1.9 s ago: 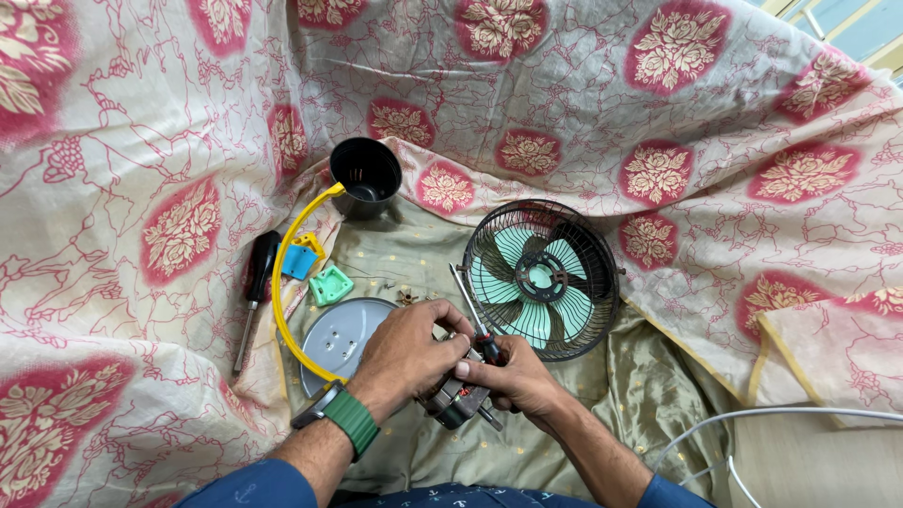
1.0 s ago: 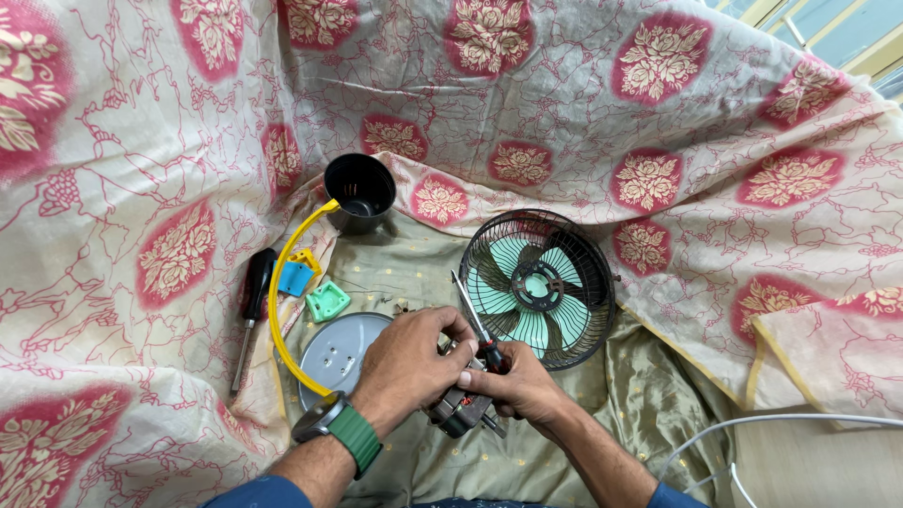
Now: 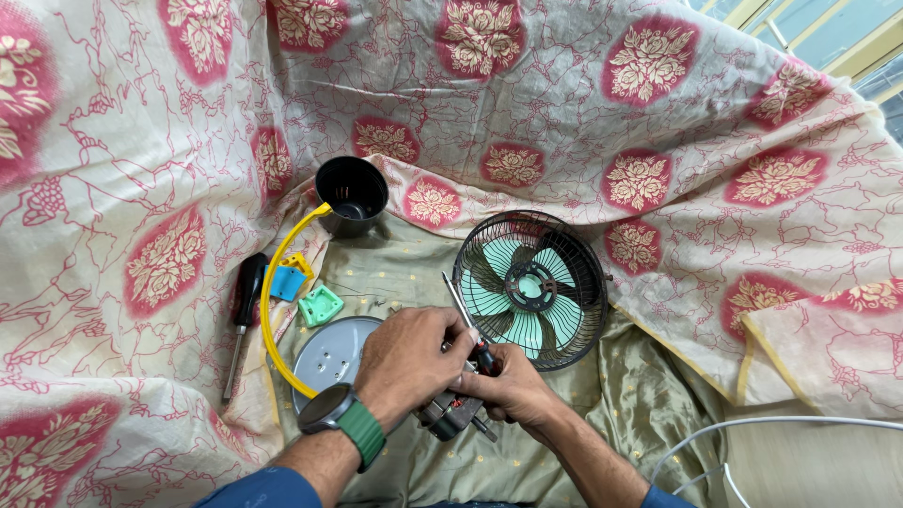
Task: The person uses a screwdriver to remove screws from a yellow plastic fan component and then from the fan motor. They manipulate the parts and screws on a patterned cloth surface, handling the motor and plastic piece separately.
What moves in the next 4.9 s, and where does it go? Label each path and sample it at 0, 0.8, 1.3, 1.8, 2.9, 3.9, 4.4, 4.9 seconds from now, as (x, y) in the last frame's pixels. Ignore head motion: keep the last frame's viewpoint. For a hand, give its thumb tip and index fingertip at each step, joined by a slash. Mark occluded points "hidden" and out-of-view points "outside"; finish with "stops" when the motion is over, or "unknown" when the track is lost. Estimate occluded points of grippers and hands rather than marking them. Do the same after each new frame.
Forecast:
metal fan motor: (450, 408) (457, 399) (446, 365) (433, 360) (345, 312) (384, 339) (401, 351) (399, 357)
small screwdriver with black and red handle: (476, 343) (484, 336) (488, 321) (472, 318) (461, 362) (472, 326) (459, 330) (455, 331)
left hand: (470, 339)/(459, 345) (475, 343)/(456, 341) (450, 321)/(428, 323) (440, 335)/(440, 328) (297, 278)/(332, 282) (369, 310)/(376, 310) (410, 337)/(384, 313) (403, 332)/(380, 318)
right hand: (454, 380)/(460, 381) (458, 374)/(469, 378) (459, 340)/(472, 364) (453, 331)/(462, 357) (489, 375)/(460, 352) (450, 334)/(443, 331) (438, 328)/(436, 341) (437, 332)/(423, 332)

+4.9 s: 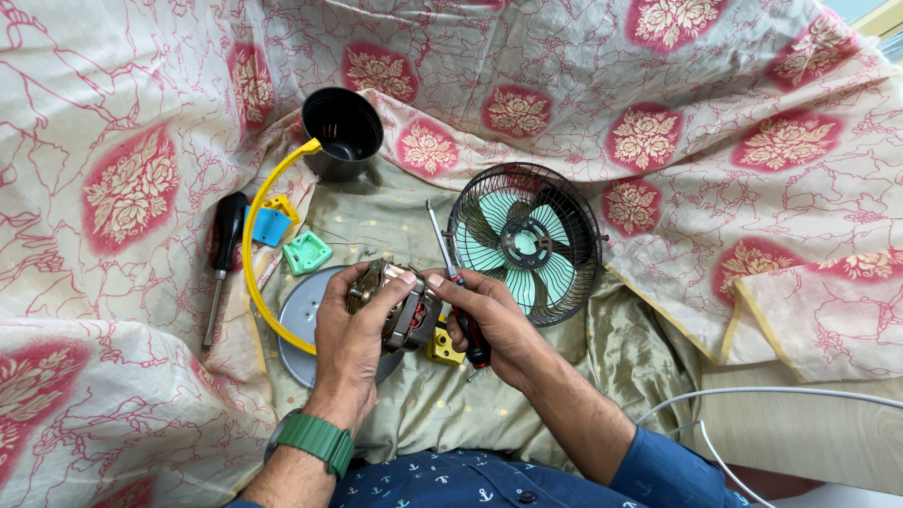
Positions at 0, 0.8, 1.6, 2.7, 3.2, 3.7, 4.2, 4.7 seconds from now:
metal fan motor: (397, 306) (405, 318) (400, 323) (406, 328) (407, 331) stops
left hand: (403, 281)/(376, 266) (398, 284)/(380, 282) (399, 278)/(382, 289) (404, 288)/(388, 297) (402, 296)/(400, 298) (402, 284)/(393, 298) (406, 282)/(409, 301) (402, 278)/(413, 299)
right hand: (438, 282)/(422, 282) (431, 286)/(423, 282) (430, 300)/(426, 300) (432, 303)/(432, 305) (433, 299)/(435, 302) stops

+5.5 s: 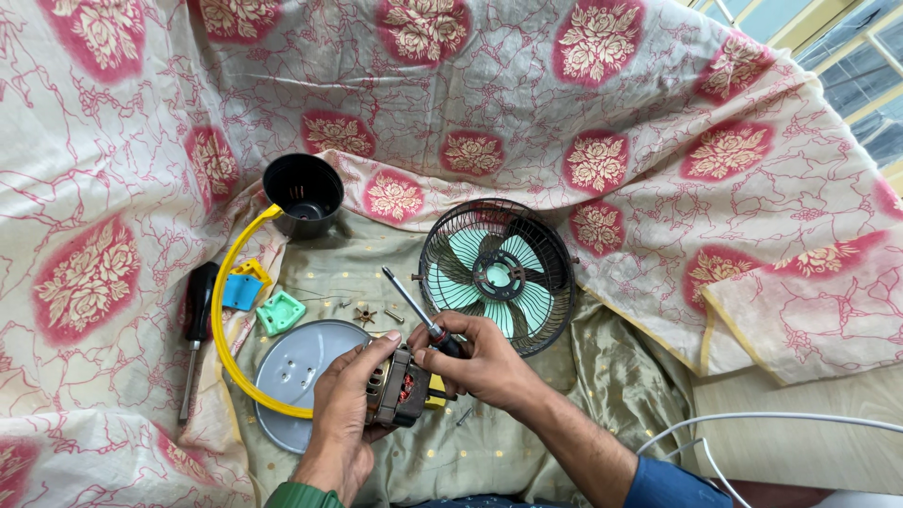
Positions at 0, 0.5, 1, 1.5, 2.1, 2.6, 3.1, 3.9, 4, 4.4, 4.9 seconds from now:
metal fan motor: (395, 385) (392, 385) (390, 384) (391, 387) (399, 379) (405, 383) (417, 386) (436, 388) (437, 385) (436, 397) (443, 392)
small screwdriver with black and red handle: (432, 329) (431, 326) (428, 326) (429, 332) (439, 322) (460, 336) (457, 356) (468, 348) (469, 346) (469, 355) (483, 356)
left hand: (390, 336)/(390, 349) (390, 335)/(391, 346) (387, 339)/(393, 348) (387, 341)/(395, 358) (385, 336)/(398, 350) (389, 337)/(407, 352) (406, 340)/(411, 356) (423, 338)/(412, 344) (429, 340)/(423, 331) (437, 357)/(436, 351) (406, 340)/(407, 339)
right hand: (415, 355)/(414, 350) (417, 353)/(414, 351) (414, 353)/(411, 351) (415, 355)/(412, 356) (423, 348)/(417, 348) (435, 355)/(430, 352) (431, 392)/(435, 367) (434, 381)/(435, 367) (435, 379)/(438, 362) (438, 390)/(438, 375) (449, 386)/(451, 375)

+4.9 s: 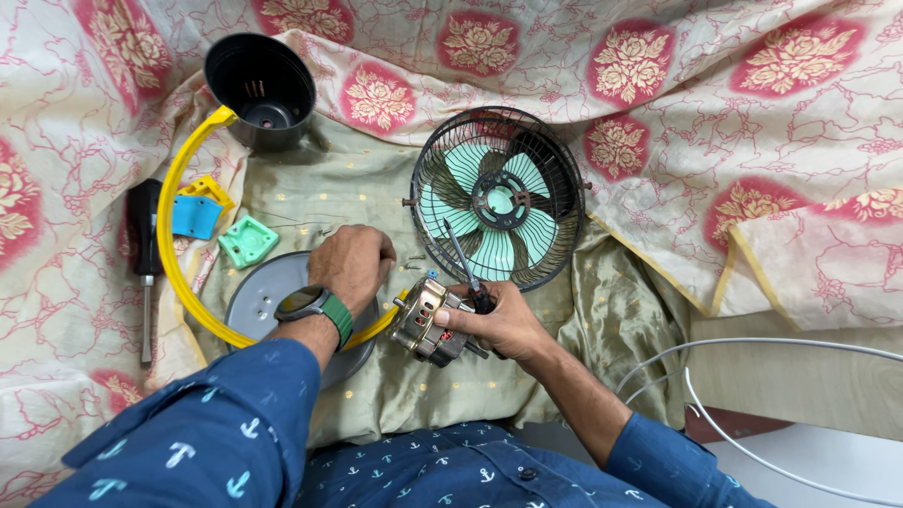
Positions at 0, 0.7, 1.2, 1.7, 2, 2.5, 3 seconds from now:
metal fan motor: (430, 322) (425, 300) (416, 287) (390, 299) (378, 307) (341, 305) (369, 291)
small screwdriver with black and red handle: (474, 284) (467, 265) (453, 255) (453, 260) (429, 269) (425, 245) (438, 263)
left hand: (388, 265)/(389, 263) (457, 302)/(412, 251) (451, 330)/(417, 251) (424, 328)/(375, 261) (415, 331)/(361, 272) (380, 290)/(332, 276) (362, 251)/(374, 260)
right hand: (438, 318)/(439, 303) (434, 296)/(440, 300) (416, 285)/(415, 275) (418, 281)/(408, 274) (408, 290)/(404, 281) (411, 269)/(416, 271) (400, 303)/(398, 254)

